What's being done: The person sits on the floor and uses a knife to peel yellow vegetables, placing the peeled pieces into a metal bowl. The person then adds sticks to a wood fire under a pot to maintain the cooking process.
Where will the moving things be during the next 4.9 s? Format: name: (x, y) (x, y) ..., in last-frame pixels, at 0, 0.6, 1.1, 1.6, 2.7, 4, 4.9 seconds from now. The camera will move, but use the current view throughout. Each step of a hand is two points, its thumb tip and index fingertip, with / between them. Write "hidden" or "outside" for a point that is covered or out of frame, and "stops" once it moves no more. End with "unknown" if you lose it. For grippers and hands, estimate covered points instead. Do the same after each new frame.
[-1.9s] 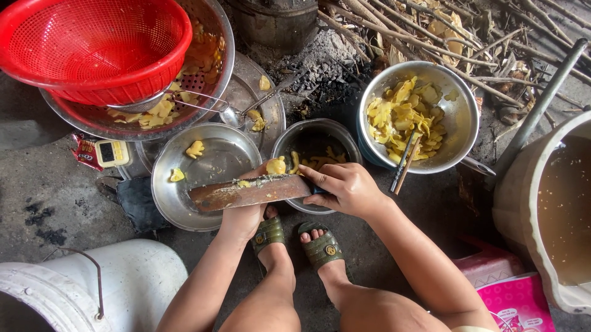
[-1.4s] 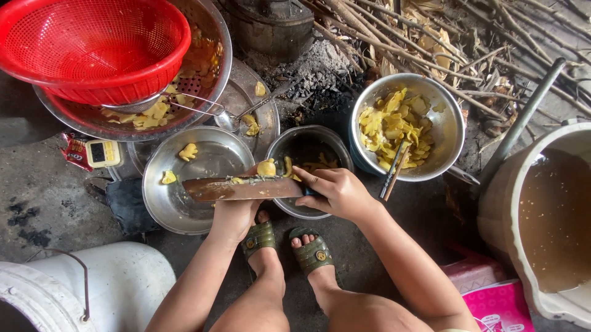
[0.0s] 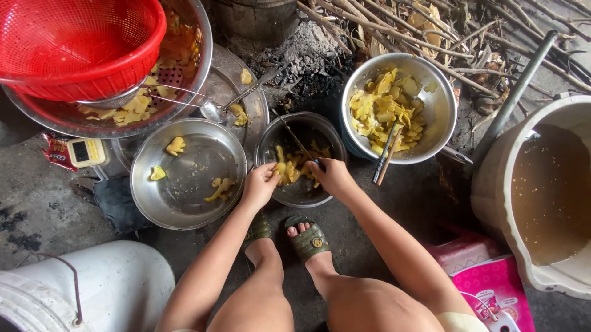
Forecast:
knife with blue handle: (303, 148) (293, 156) (308, 200) (289, 221) hidden (337, 43) (337, 43)
knobby ginger piece: (282, 170) (211, 193) (210, 198) (210, 198) hidden hidden hidden
long pale wooden stick: (402, 39) (402, 39) (402, 39) (402, 39) (402, 39) (402, 39) outside
left hand: (279, 175)/(275, 164) (209, 193)/(204, 189) (214, 213)/(198, 205) (219, 230)/(211, 218) (336, 65)/(336, 45) (346, 15)/(342, 4) (343, 16)/(316, 0)
right hand: (310, 162)/(317, 163) (307, 175)/(320, 164) (319, 194)/(330, 183) (303, 203)/(311, 188) (406, 33)/(413, 26) outside (371, 16)/(370, 17)

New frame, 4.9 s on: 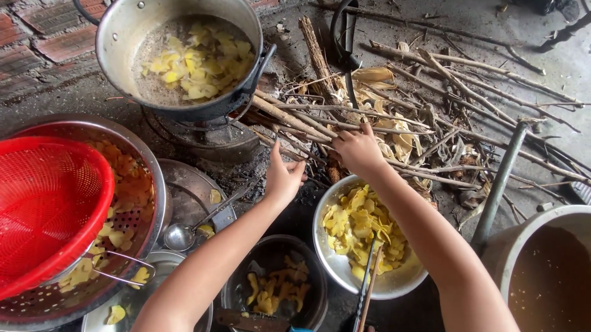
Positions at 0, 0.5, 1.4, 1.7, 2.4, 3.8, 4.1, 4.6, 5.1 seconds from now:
long pale wooden stick: (337, 146) (346, 140) stops
short wooden stick: (282, 148) (282, 148) (282, 148) (282, 148) (282, 148) (270, 143) (268, 142) (285, 144) (285, 144)
left hand: (303, 163)/(277, 144) (303, 167)/(301, 169) (305, 168)/(302, 172) (304, 173)/(302, 176) (302, 177)/(300, 178) (301, 183)/(297, 176) (298, 172)/(290, 161) (295, 169)/(293, 154) (293, 171)/(291, 164)
right hand: (336, 148)/(336, 147) (339, 127)/(334, 118) (318, 134)/(314, 125) (315, 130)/(313, 122) (291, 163)/(305, 137) (304, 162)/(295, 156) (300, 165)/(292, 146) (294, 162)/(265, 147) (322, 150)/(322, 147)

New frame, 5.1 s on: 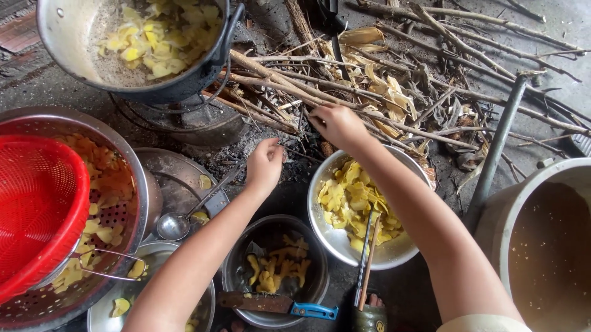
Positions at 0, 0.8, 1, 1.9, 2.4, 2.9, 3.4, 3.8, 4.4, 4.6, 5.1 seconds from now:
thin pale stick: (300, 58) (300, 58) (300, 58) (300, 58) (300, 58) (287, 49) (279, 50) (292, 54) (299, 62) (304, 69) hidden
left hand: (282, 147)/(279, 140) (292, 152)/(290, 140) (289, 151)/(287, 139) (289, 149)/(289, 146) (294, 153)/(293, 149) (303, 128)/(306, 108) (295, 128)/(304, 117) (297, 129)/(304, 112) (320, 130)/(301, 106) stops
right hand: (311, 122)/(311, 119) (331, 110)/(329, 104) (333, 113)/(333, 112) (315, 112)/(303, 99) (322, 97)/(331, 84) (336, 73)/(331, 71) (327, 62)/(324, 66) (336, 73)/(333, 76) (364, 79)/(359, 78) (358, 89)/(357, 88) (333, 121)/(339, 123)

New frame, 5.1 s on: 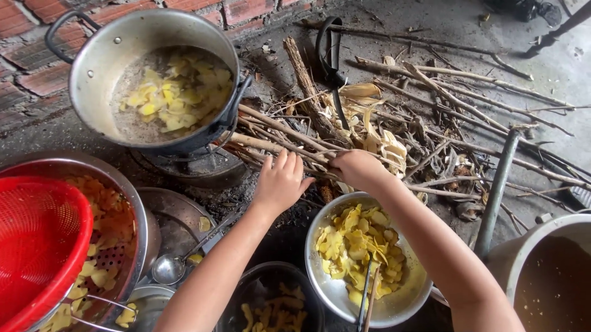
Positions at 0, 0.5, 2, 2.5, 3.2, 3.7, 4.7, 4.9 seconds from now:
long pale wooden stick: (337, 155) (343, 160) (341, 156) (339, 153) (342, 158) (339, 155) (364, 156) (351, 156)
left hand: (315, 180)/(300, 159) (321, 181)/(315, 155) (307, 176)/(312, 150) (306, 176)/(311, 152) (301, 175)/(311, 152) (303, 179)/(310, 154) (295, 184)/(305, 161) (295, 184)/(302, 168)
right hand: (333, 171)/(339, 173) (360, 170)/(368, 163) (352, 161)/(356, 159) (346, 157)/(354, 150) (347, 165)/(350, 161) (346, 162)/(353, 159) (321, 150)/(312, 144) (320, 149)/(311, 142)

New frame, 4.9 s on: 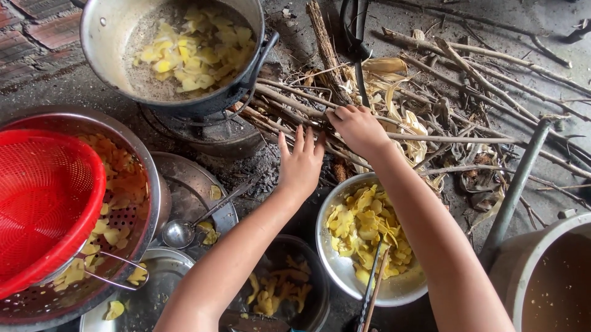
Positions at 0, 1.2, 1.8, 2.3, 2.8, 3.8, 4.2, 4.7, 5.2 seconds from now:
long pale wooden stick: (374, 132) (365, 134) (364, 133) (358, 137) (355, 135) (354, 139) (354, 139) (353, 135) (347, 134)
left hand: (312, 158)/(320, 141) (294, 180)/(298, 177) (295, 177)/(304, 167) (296, 174)/(304, 165) (296, 174)/(303, 163) (298, 175)/(297, 158) stops
right hand: (340, 123)/(330, 115) (321, 148)/(319, 147) (319, 154)/(319, 142) (317, 139)/(319, 137) (313, 151)/(312, 138) (316, 130)/(318, 129) (340, 144)/(339, 134) (330, 143)/(335, 136) (329, 146)/(331, 128)

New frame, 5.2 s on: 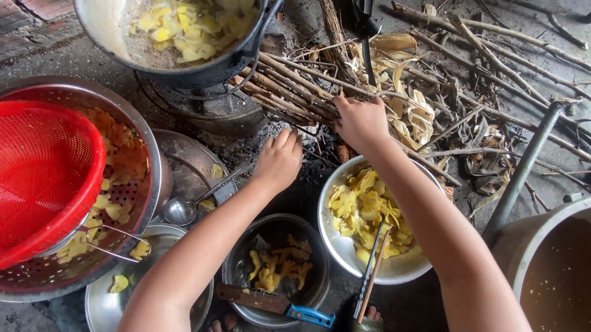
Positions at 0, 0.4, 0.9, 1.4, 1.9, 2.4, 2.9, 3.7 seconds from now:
long pale wooden stick: (356, 112) (356, 111) (342, 110) stops
left hand: (300, 155)/(300, 139) (303, 156)/(301, 140) (303, 159)/(299, 149) (298, 159)/(293, 151) (301, 160)/(298, 147) (304, 157)/(304, 138) stops
right hand: (336, 124)/(338, 106) (341, 131)/(340, 105) (360, 330)/outside outside/(418, 331) (365, 126)/(372, 114) (373, 115)/(374, 119) (382, 99)/(386, 92) (380, 121)/(372, 114)

